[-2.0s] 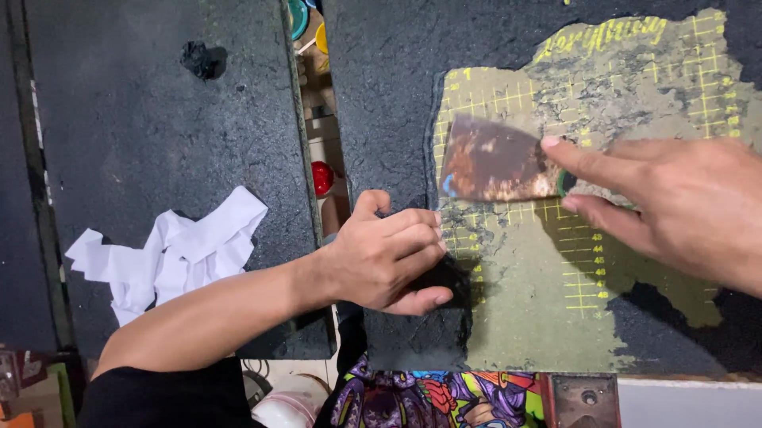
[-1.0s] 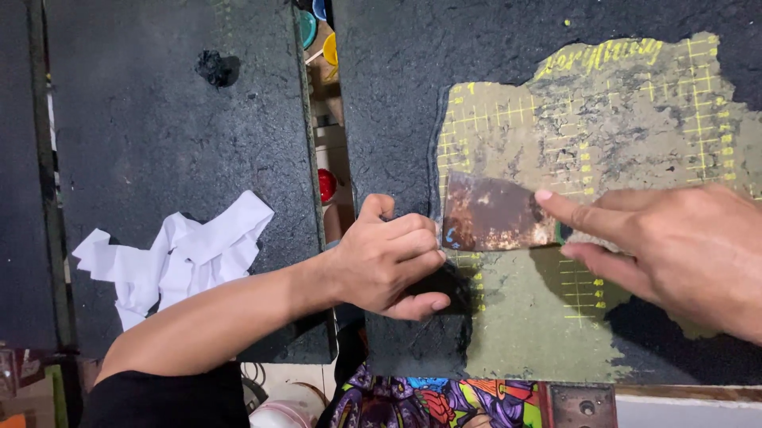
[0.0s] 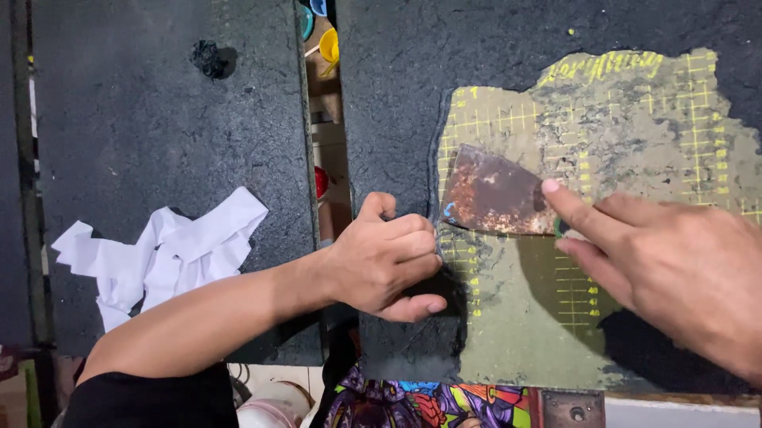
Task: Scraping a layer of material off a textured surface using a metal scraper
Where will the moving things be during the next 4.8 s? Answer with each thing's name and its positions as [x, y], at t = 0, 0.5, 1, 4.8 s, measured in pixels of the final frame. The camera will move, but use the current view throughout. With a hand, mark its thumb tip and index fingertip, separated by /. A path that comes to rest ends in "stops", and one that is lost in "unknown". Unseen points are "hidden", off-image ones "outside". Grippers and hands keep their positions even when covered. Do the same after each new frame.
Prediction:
rusty metal scraper with green-ringed handle: [529, 207] [543, 257] [562, 175] hidden
left hand: [443, 299]/[417, 267] [445, 283]/[428, 266] [421, 236]/[433, 227] [452, 327]/[480, 329]
right hand: [565, 253]/[547, 186] [595, 287]/[551, 230] [610, 225]/[603, 146] unknown

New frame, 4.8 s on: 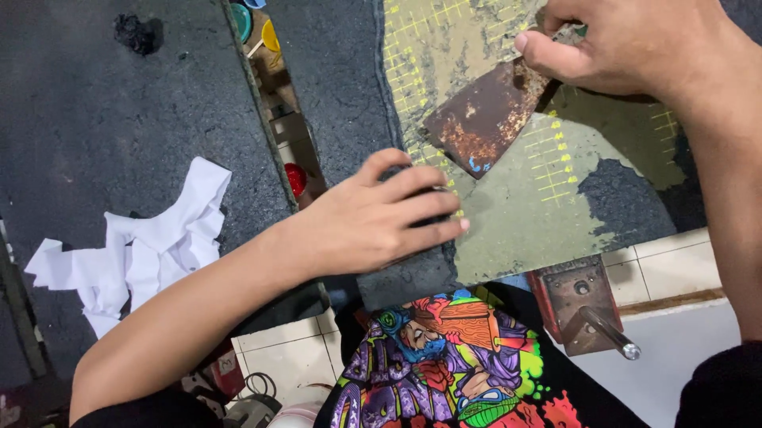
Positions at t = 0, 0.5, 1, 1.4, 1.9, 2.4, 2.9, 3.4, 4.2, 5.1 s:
rusty metal scraper with green-ringed handle: hidden hidden hidden [519, 85] [537, 82] outside outside outside outside outside
left hand: [432, 224]/[460, 220] [444, 224]/[441, 232] [441, 244]/[443, 236] [450, 324]/[492, 262] [432, 298]/[455, 271] [365, 128]/[377, 53] [371, 71]/[392, 27] [374, 57]/[390, 6] [361, 28]/outside outside/[370, 10]

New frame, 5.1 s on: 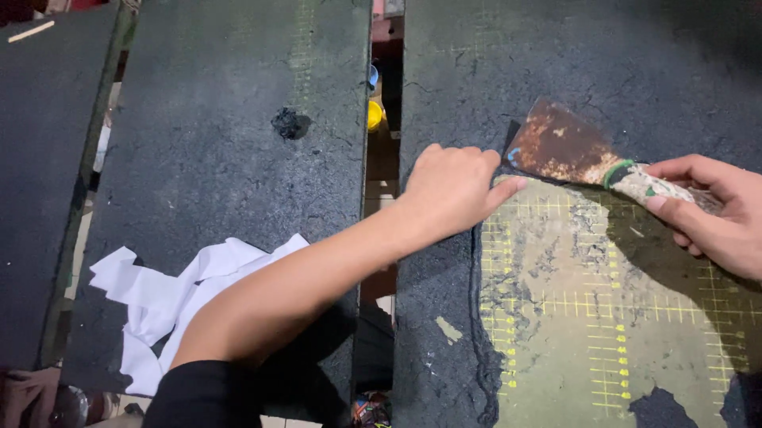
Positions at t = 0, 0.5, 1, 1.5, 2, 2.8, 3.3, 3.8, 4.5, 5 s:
rusty metal scraper with green-ringed handle: [588, 160] [594, 190] [600, 192] [590, 175] [588, 208] [590, 200] [583, 201] [588, 179] [582, 183] [581, 193]
left hand: [525, 183]/[484, 178] [510, 179]/[478, 172] [502, 178]/[477, 174] [495, 175]/[479, 177] [496, 175]/[472, 178] [495, 169]/[471, 179] [507, 180]/[471, 176] [493, 174]/[466, 181] stops
right hand: [653, 199]/[643, 177] [644, 242]/[645, 224] [641, 232]/[660, 202] [630, 215]/[649, 179] [629, 238]/[644, 201] [631, 230]/[642, 191] [643, 234]/[642, 196] [641, 224]/[639, 188] [636, 226]/[623, 178] [629, 237]/[618, 187]

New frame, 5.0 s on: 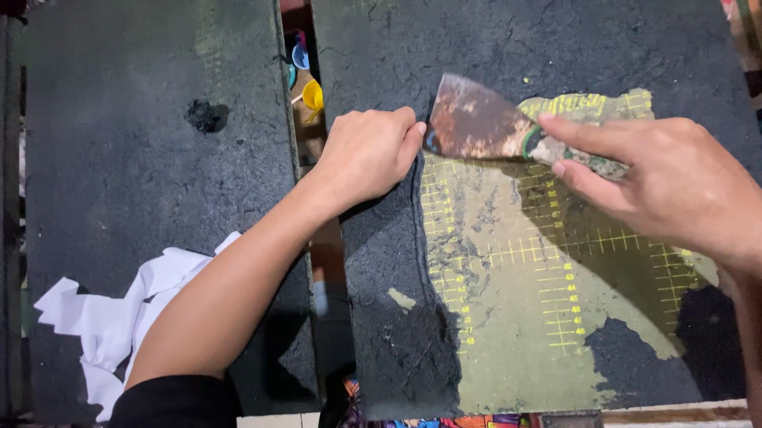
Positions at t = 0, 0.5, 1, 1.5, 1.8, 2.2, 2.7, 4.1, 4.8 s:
rusty metal scraper with green-ringed handle: [508, 133] [508, 123] [509, 145] [509, 127] [511, 131] [509, 134] [508, 141] [506, 131] [507, 149]
left hand: [420, 125]/[398, 143] [421, 125]/[398, 139] [422, 126]/[400, 136] [431, 129]/[399, 137] [435, 145]/[410, 156] [426, 142]/[407, 154] [423, 143]/[403, 155] stops
right hand: [561, 170]/[544, 120] [557, 168]/[544, 114] [569, 182]/[543, 132] [563, 159]/[544, 117] [566, 159]/[564, 132] [560, 166]/[549, 126] [559, 176]/[531, 128] [552, 174]/[535, 124] [559, 189]/[533, 142]

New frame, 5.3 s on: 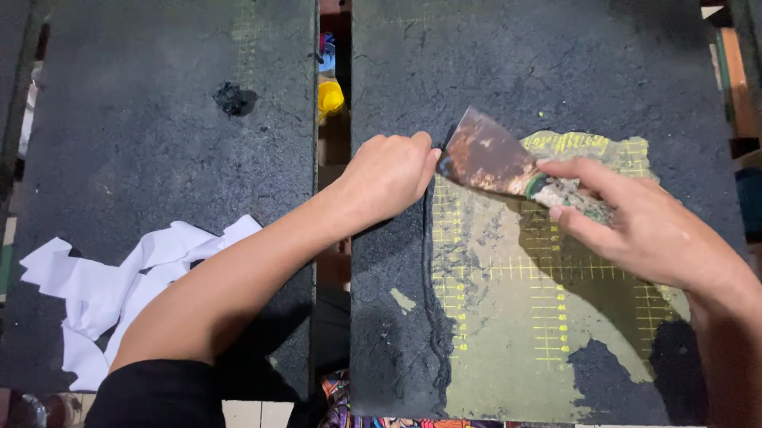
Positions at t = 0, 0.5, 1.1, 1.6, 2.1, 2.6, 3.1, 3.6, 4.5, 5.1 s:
rusty metal scraper with green-ringed handle: [514, 171] [513, 170] [515, 175] [549, 173] [551, 171] [529, 164] [527, 163] [520, 181] [518, 168] [521, 182]
left hand: [437, 154]/[415, 160] [435, 153]/[414, 163] [433, 152]/[411, 163] [458, 156]/[407, 169] [440, 166]/[412, 175] [434, 163]/[406, 176] [430, 161]/[406, 177] stops
right hand: [554, 212]/[539, 169] [552, 209]/[539, 170] [555, 214]/[540, 177] [593, 196]/[564, 168] [588, 202]/[562, 165] [547, 210]/[534, 166] [546, 211]/[539, 174] [549, 226]/[537, 194] [540, 217]/[534, 182] [550, 224]/[535, 187]

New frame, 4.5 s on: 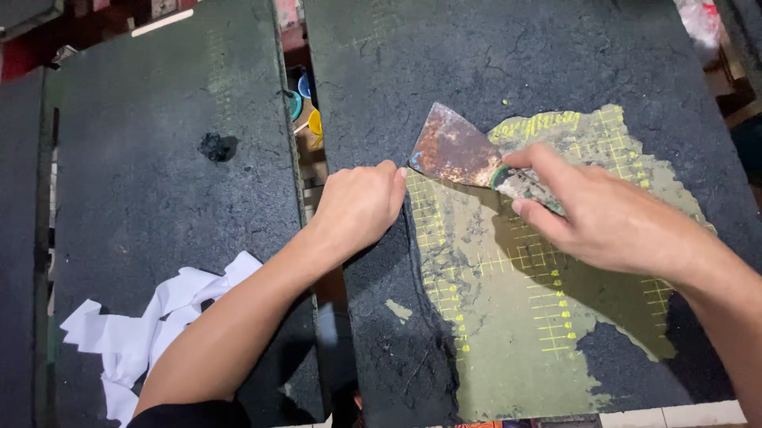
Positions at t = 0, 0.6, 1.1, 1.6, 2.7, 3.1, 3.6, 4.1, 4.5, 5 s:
rusty metal scraper with green-ringed handle: [481, 164] [483, 177] [488, 178] [487, 178] [527, 202] [490, 195] [508, 205] [513, 218] [495, 211] [496, 205]
left hand: [403, 173]/[385, 190] [404, 173]/[386, 188] [405, 173]/[385, 191] [403, 173]/[385, 189] [411, 175]/[377, 193] [402, 177]/[372, 190] [390, 160]/[359, 186] [396, 179]/[396, 174] [389, 215]/[412, 173] [393, 227]/[404, 196]
right hand: [517, 208]/[509, 173] [526, 213]/[509, 178] [529, 215]/[511, 180] [534, 211]/[519, 175] [562, 232]/[541, 176] [540, 203]/[523, 176] [541, 206]/[523, 180] [737, 242]/[663, 255] [532, 189]/[515, 181] [534, 217]/[529, 184]

